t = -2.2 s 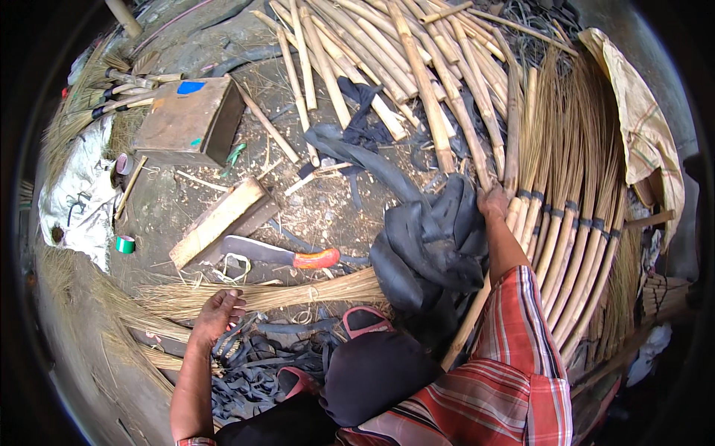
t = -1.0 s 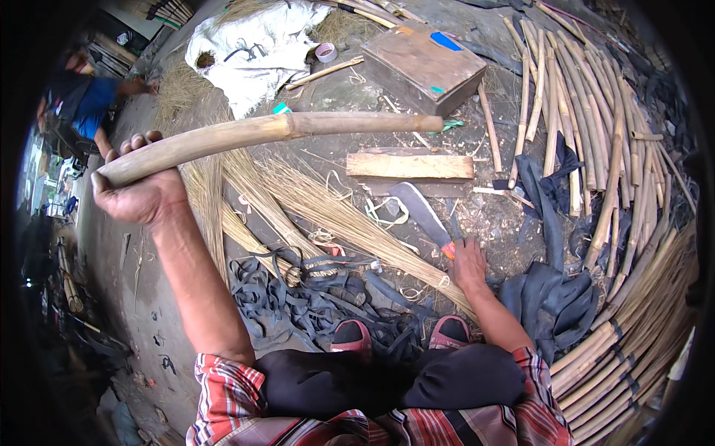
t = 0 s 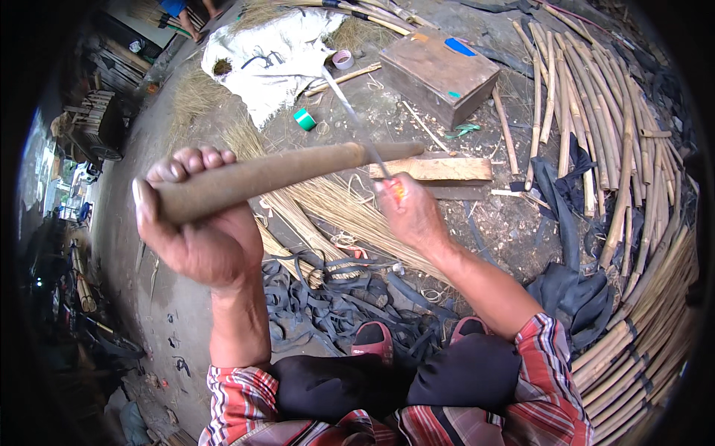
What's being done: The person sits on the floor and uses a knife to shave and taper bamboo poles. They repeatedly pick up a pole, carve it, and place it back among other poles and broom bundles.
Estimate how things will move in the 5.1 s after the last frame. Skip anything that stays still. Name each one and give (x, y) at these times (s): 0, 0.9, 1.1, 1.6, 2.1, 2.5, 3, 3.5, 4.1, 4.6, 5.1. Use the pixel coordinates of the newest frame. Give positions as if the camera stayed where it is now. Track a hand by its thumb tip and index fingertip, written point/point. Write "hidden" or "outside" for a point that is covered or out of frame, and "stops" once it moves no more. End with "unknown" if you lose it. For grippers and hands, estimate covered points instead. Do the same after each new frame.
knife with orange handle: (363, 136) (318, 151) (375, 142) (336, 145) (390, 137) (382, 145) (399, 126) (381, 132) (411, 138) (361, 172) (498, 154)
greyish bamboo pole: (307, 164) (339, 172) (349, 171) (353, 172) (367, 173) (376, 173) (370, 161) (375, 167) (403, 179) (424, 205) (323, 182)
left hand: (131, 195)/(174, 182) (125, 210)/(188, 204) (120, 233)/(194, 202) (117, 228)/(203, 212) (137, 192)/(209, 221) (125, 270)/(223, 216) (134, 201)/(223, 198) (159, 196)/(227, 198) (160, 180)/(254, 216) (191, 276)/(336, 320) (52, 276)/(70, 277)
right hand: (380, 192)/(392, 192) (386, 204)/(397, 202) (396, 198)/(407, 199) (397, 202)/(407, 198) (414, 197)/(423, 198) (417, 202)/(426, 204) (419, 190)/(430, 194) (415, 197)/(425, 200) (433, 201)/(444, 202) (432, 223)/(443, 219) (474, 197)/(502, 165)

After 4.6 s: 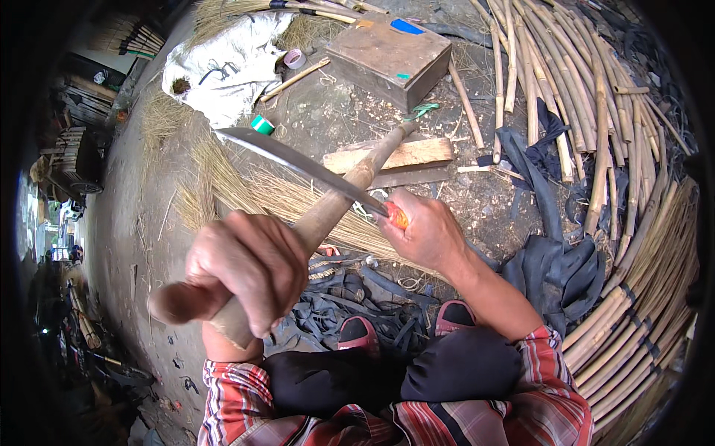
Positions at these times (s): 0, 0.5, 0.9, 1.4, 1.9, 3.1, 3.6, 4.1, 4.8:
knife with orange handle: (315, 172) (458, 130) (463, 168) (463, 168) (463, 168) (463, 168) (469, 168) (368, 132) (369, 147)
greyish bamboo pole: (330, 210) (263, 193) (390, 111) (601, 302) (570, 354) hidden hidden hidden hidden
thick tan bamboo pole: (602, 145) (602, 145) (602, 145) (602, 145) (602, 145) (294, 191) (223, 187) (245, 178) (258, 188)
left hand: (129, 309)/(261, 332) (50, 322)/(63, 320) (68, 228)/(85, 188) (161, 132)/(192, 114) (222, 118)/(253, 111) (140, 150)/(164, 135) (96, 219)/(111, 208) (74, 220)/(90, 210) (57, 286)/(79, 230)
right hand: (386, 214)/(398, 208) (433, 180)/(458, 141) (413, 197)/(422, 189) (564, 326)/(567, 329) (540, 368)/(557, 373) (453, 231)/(464, 200) (464, 207)/(479, 203) (399, 196)/(407, 197) (398, 196)/(406, 193)

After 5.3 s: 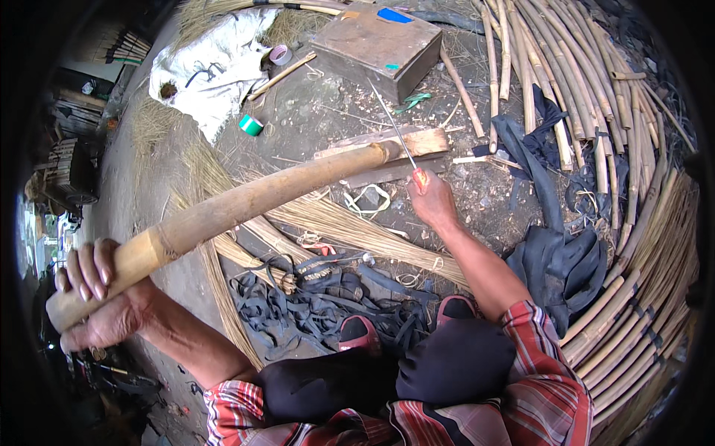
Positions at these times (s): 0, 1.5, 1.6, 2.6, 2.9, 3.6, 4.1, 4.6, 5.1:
knife with orange handle: (398, 134) (373, 130) (362, 131) (412, 136) (394, 126) (391, 131) (400, 128) (361, 133) (410, 127)
thick tan bamboo pole: (240, 204) (246, 215) (248, 215) (253, 199) (252, 201) (253, 194) (246, 186) stops
left hand: (74, 354)/(70, 290) (88, 379)/(86, 307) (88, 380)/(85, 308) (55, 344)/(89, 304) (58, 342)/(89, 307) (70, 350)/(76, 272) (75, 361)/(69, 252) (80, 352)/(79, 268) (71, 340)/(81, 268)

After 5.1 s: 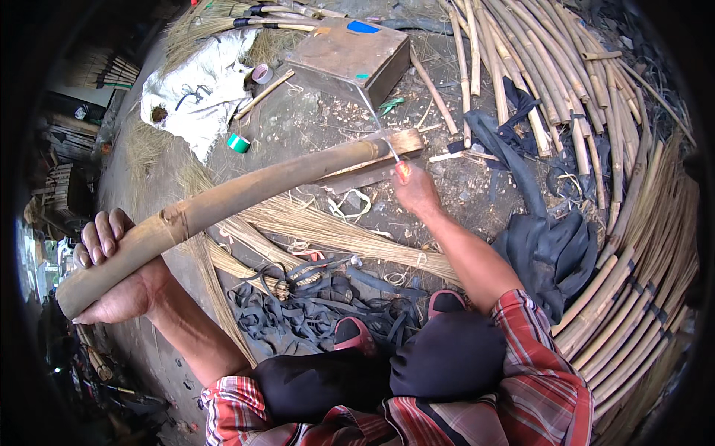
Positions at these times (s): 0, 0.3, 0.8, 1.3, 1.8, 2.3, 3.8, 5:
knife with orange handle: (382, 132) (368, 133) (369, 133) (355, 136) (339, 150) (389, 139) (390, 190) (390, 190)
thick tan bamboo pole: (235, 196) (235, 196) (201, 210) (218, 203) (222, 196) (230, 194) (565, 255) (565, 255)
left hand: (76, 334)/(88, 266) (81, 350)/(80, 254) (79, 320)/(87, 244) (81, 309)/(93, 241) (83, 314)/(91, 246) (77, 289)/(92, 245) (205, 149)/(234, 142) (253, 143)/(281, 145)
right hand: (390, 177)/(399, 179) (393, 183)/(400, 181) (387, 177)/(395, 181) (387, 185)/(397, 185) (376, 190)/(384, 188) (394, 184)/(403, 182) (554, 254)/(570, 243) (551, 258)/(565, 248)

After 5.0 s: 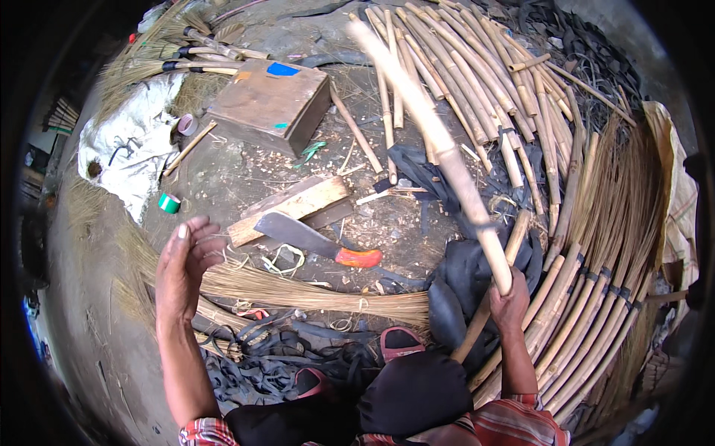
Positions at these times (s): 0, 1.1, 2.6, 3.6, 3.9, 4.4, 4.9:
knife with orange handle: (318, 242) (356, 253) (303, 199) (303, 194) (299, 197) (301, 189) (299, 189)
pale smooth bamboo pole: (444, 145) (172, 263) (173, 294) (174, 299) (176, 301) (178, 298) (180, 297)
right hand: (494, 279)/(507, 266) (384, 283)/(390, 275) (329, 225)/(341, 229) stops

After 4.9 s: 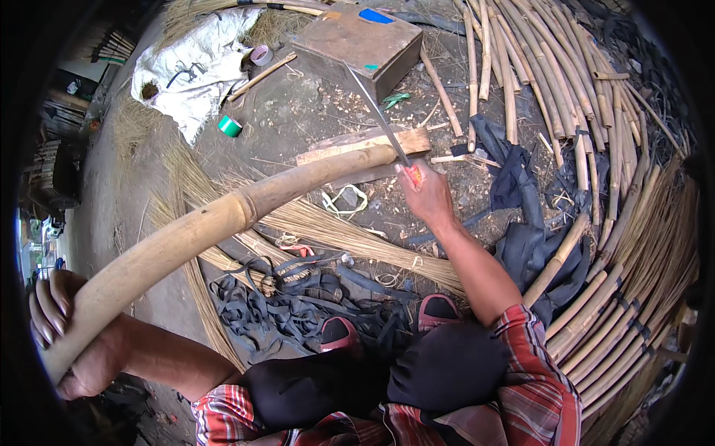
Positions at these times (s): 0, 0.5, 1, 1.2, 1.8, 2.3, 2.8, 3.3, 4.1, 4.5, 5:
knife with orange handle: (385, 128) (381, 130) (392, 139) (395, 131) (385, 120) (384, 129) (391, 127) (363, 118) (221, 184) (185, 193) (180, 172)
pale smooth bamboo pole: (235, 210) (233, 207) (241, 222) (233, 211) (234, 214) (240, 213) (238, 220) (142, 205) (131, 246) (124, 255) (122, 258)
right hand: (400, 171)/(411, 178) (401, 171)/(412, 177) (406, 175)/(416, 180) (409, 170)/(419, 177) (404, 169)/(414, 177) (407, 170)/(417, 177) (411, 173)/(420, 179) (390, 167)/(400, 167) (240, 220)/(255, 219) (210, 236)/(225, 233) (212, 226)/(225, 223)

